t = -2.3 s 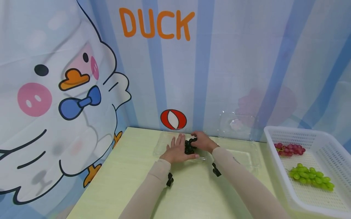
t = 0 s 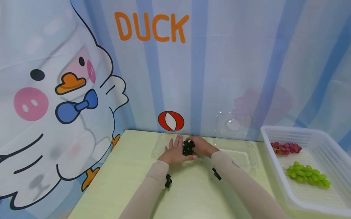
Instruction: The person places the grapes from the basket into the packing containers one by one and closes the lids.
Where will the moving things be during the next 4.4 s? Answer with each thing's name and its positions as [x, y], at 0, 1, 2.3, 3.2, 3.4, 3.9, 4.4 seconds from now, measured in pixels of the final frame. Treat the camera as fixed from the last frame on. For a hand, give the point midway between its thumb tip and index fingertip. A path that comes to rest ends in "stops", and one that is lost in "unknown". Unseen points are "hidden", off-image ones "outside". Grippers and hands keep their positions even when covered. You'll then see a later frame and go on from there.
right hand: [188, 141] [194, 143] [202, 138] [212, 133] [215, 132] [226, 128] [236, 128]

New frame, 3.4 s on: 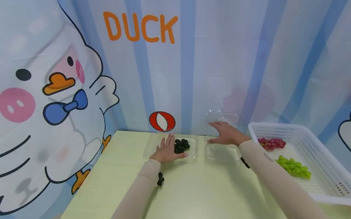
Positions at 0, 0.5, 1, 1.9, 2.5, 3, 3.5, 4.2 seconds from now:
right hand: [205, 130] [216, 126] [225, 126] [238, 129] [245, 131] [248, 132] [255, 134] [259, 138]

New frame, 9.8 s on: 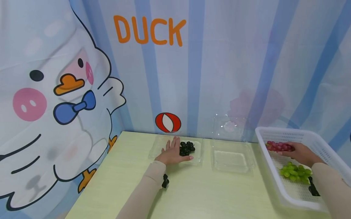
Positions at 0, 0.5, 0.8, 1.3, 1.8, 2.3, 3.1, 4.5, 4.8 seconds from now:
red grape bunch: [280, 147] [281, 146] [281, 143] [280, 141] [282, 141] [284, 139] [286, 138] [288, 135] [288, 134]
right hand: [269, 144] [272, 146] [273, 143] [273, 141] [274, 141] [277, 141] [278, 142] [278, 137] [278, 137]

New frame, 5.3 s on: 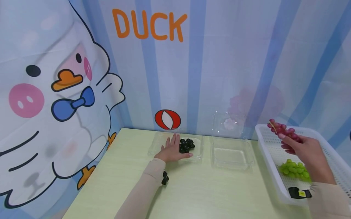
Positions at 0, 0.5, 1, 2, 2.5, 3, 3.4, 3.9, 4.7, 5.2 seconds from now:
red grape bunch: [284, 131] [279, 131] [271, 133] [256, 135] [247, 137] [238, 139] [234, 139] [229, 142] [224, 142] [219, 143]
right hand: [274, 134] [269, 135] [260, 136] [246, 139] [238, 140] [231, 141] [228, 142] [223, 144] [218, 145] [214, 145]

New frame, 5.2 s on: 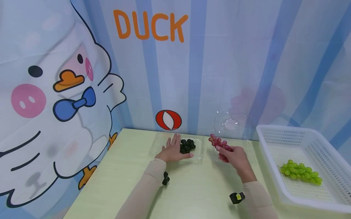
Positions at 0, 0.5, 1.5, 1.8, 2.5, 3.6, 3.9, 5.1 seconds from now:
red grape bunch: [220, 143] [215, 142] [205, 143] [203, 142] [199, 140] [193, 140] stops
right hand: [215, 146] [210, 145] [203, 144] [202, 143] [198, 138] [192, 142] stops

